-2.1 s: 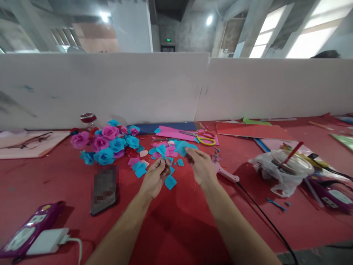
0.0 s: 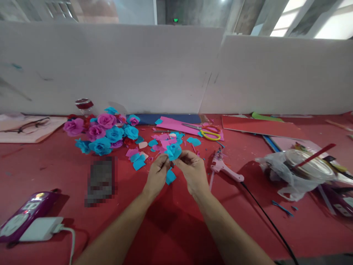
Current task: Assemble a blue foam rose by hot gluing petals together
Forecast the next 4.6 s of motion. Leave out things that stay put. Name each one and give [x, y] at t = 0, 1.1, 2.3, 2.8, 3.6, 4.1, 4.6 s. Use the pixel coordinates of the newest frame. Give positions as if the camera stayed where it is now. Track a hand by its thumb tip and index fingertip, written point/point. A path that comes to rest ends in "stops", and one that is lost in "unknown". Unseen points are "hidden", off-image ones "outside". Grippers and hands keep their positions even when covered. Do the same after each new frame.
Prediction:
blue foam rose: [173, 152] [175, 158] [178, 157] [177, 159] [166, 148] [169, 153] [177, 154]
left hand: [171, 160]/[172, 166] [174, 163]/[178, 167] [173, 164]/[177, 172] [173, 164]/[176, 161] [170, 159]/[167, 159] [169, 157]/[168, 158] [171, 160]/[172, 161]

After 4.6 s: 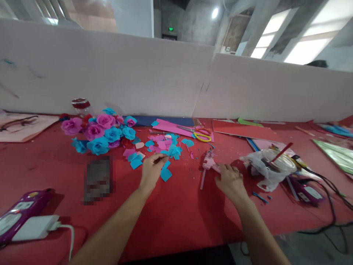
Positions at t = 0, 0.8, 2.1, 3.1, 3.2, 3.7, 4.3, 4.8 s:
blue foam rose: [174, 152] [180, 181] [179, 178] [172, 147] [170, 148] [168, 149] stops
pink hot glue gun: [212, 163] [203, 165] [205, 157] [215, 157] stops
left hand: [169, 157]/[169, 158] [172, 174]/[173, 178] [170, 172]/[170, 175] [168, 156]/[167, 155] [167, 155]/[166, 154] [168, 156]/[167, 156] [170, 158]/[167, 154] [171, 160]/[170, 155]
right hand: [220, 174]/[217, 164] [205, 168]/[202, 177] [201, 161]/[203, 166] [173, 155]/[173, 156] [172, 157]/[171, 158] [171, 159]/[169, 159] stops

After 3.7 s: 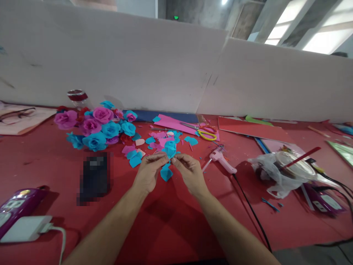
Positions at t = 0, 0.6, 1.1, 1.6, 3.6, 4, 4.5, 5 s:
blue foam rose: [170, 149] [169, 149] [169, 150] [165, 151] [169, 156] [168, 155] [136, 135] [155, 147]
blue foam petal: [166, 173] [166, 173] [166, 173] [166, 173] [166, 173] [166, 173] [166, 173] [165, 166]
left hand: [170, 158]/[169, 157] [172, 159]/[168, 155] [173, 162]/[172, 156] [172, 161]/[171, 159] [174, 164]/[172, 162] [173, 162]/[172, 158] [147, 143]/[144, 146] [164, 158]/[163, 155]

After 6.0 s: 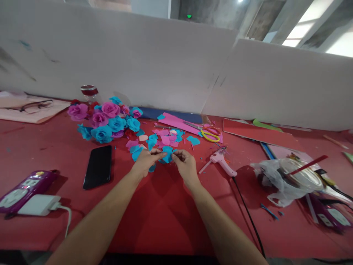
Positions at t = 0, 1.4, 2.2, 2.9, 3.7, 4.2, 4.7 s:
blue foam rose: [156, 152] [160, 155] [165, 156] stops
pink hot glue gun: [221, 160] [221, 160] [223, 170] [196, 192] [201, 191] [193, 194] [194, 193]
blue foam petal: [168, 155] [170, 156] [173, 179] stops
left hand: [167, 154]/[164, 156] [166, 151]/[165, 150] [172, 175]/[170, 173] [172, 176]/[171, 175] unknown
right hand: [173, 155]/[173, 155] [177, 153]/[174, 156] [216, 185]/[217, 187] [193, 201]/[196, 210] [199, 199]/[201, 209] [190, 203]/[193, 210] [192, 200]/[197, 211]

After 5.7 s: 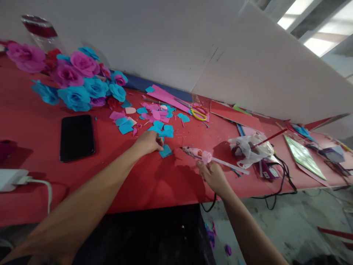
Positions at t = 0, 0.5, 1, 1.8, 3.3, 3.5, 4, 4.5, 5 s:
blue foam rose: [157, 128] [156, 127] [156, 127] [159, 122] [162, 120] [168, 119] [166, 119] stops
pink hot glue gun: [200, 155] [185, 161] [196, 152] [208, 142] stops
blue foam petal: [165, 151] [165, 151] [165, 151] [170, 129] [177, 119] [176, 120] [176, 121] [172, 123] [171, 123]
left hand: [162, 149]/[162, 148] [162, 149]/[162, 148] [162, 150]/[161, 145] [165, 132]/[162, 131] [169, 128]/[168, 131] [170, 128]/[169, 130] [169, 129]/[168, 128] [167, 130]/[168, 127] [165, 128]/[165, 131]
right hand: [195, 161]/[194, 171] [181, 167]/[178, 166] unknown

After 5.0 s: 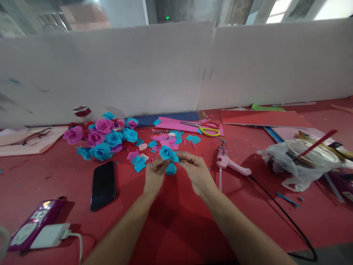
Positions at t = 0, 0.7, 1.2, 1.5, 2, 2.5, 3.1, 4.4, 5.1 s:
blue foam rose: [166, 152] [166, 155] [165, 156] [166, 157] [167, 157] [166, 157] [170, 158] stops
left hand: [171, 161]/[172, 164] [172, 161]/[173, 159] [172, 162]/[174, 161] [173, 163]/[176, 162] [174, 163]/[176, 164] [174, 165]/[177, 165] [175, 166]/[178, 165] [177, 167]/[178, 169] [176, 168]/[179, 168]
right hand: [177, 160]/[172, 156] [177, 160]/[171, 156] [180, 161]/[170, 159] [177, 161]/[170, 159] [174, 162]/[171, 162] [172, 163]/[171, 161] [171, 166]/[169, 157] stops

